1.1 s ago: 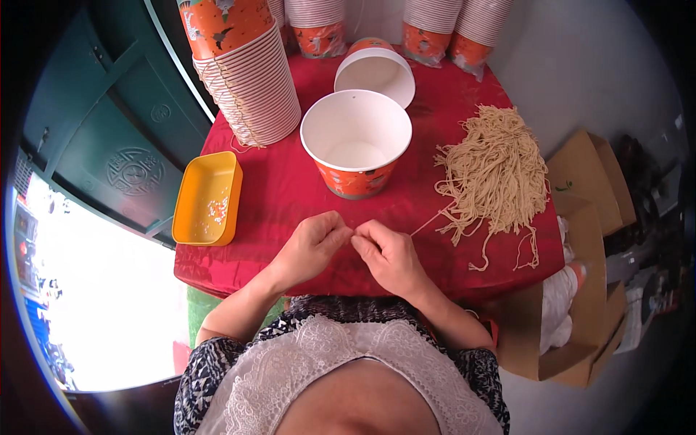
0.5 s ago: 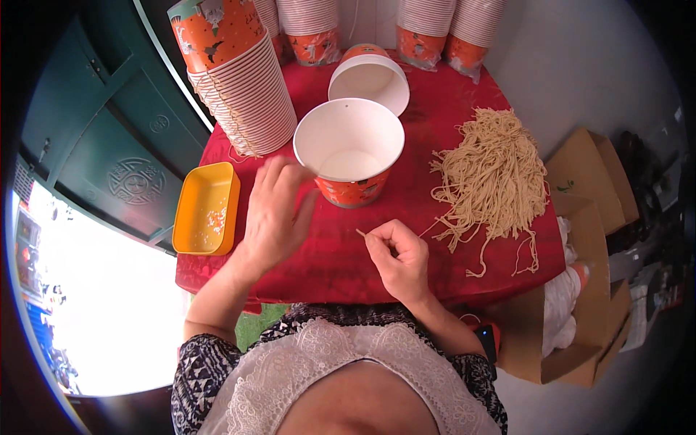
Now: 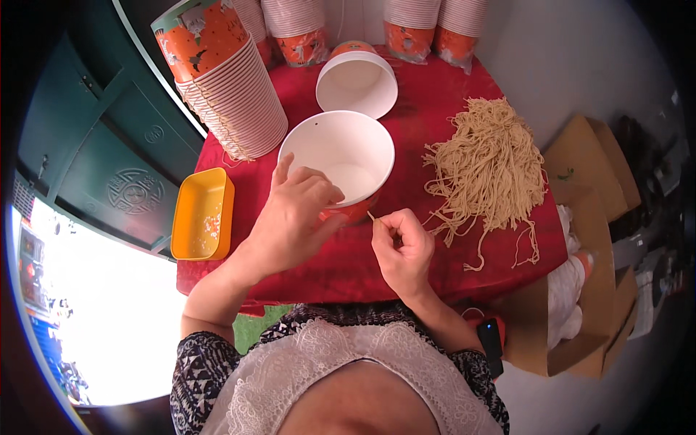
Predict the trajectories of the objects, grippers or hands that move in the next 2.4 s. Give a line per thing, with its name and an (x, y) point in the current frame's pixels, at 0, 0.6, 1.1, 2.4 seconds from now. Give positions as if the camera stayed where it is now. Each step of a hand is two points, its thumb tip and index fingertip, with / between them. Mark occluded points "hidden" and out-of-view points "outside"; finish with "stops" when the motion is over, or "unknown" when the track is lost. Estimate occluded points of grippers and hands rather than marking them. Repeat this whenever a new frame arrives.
orange paper bucket with white interior: (340, 165) (339, 166) (338, 165) (314, 176)
beige twine strand: (373, 219) (368, 211) (364, 203) (373, 178)
left hand: (334, 214)/(332, 205) (318, 182)/(318, 182) (349, 198)/(364, 187) (360, 172)/(360, 178)
right hand: (375, 224)/(383, 231) (369, 217)/(378, 222) (365, 207)/(372, 212) (379, 172)/(376, 186)

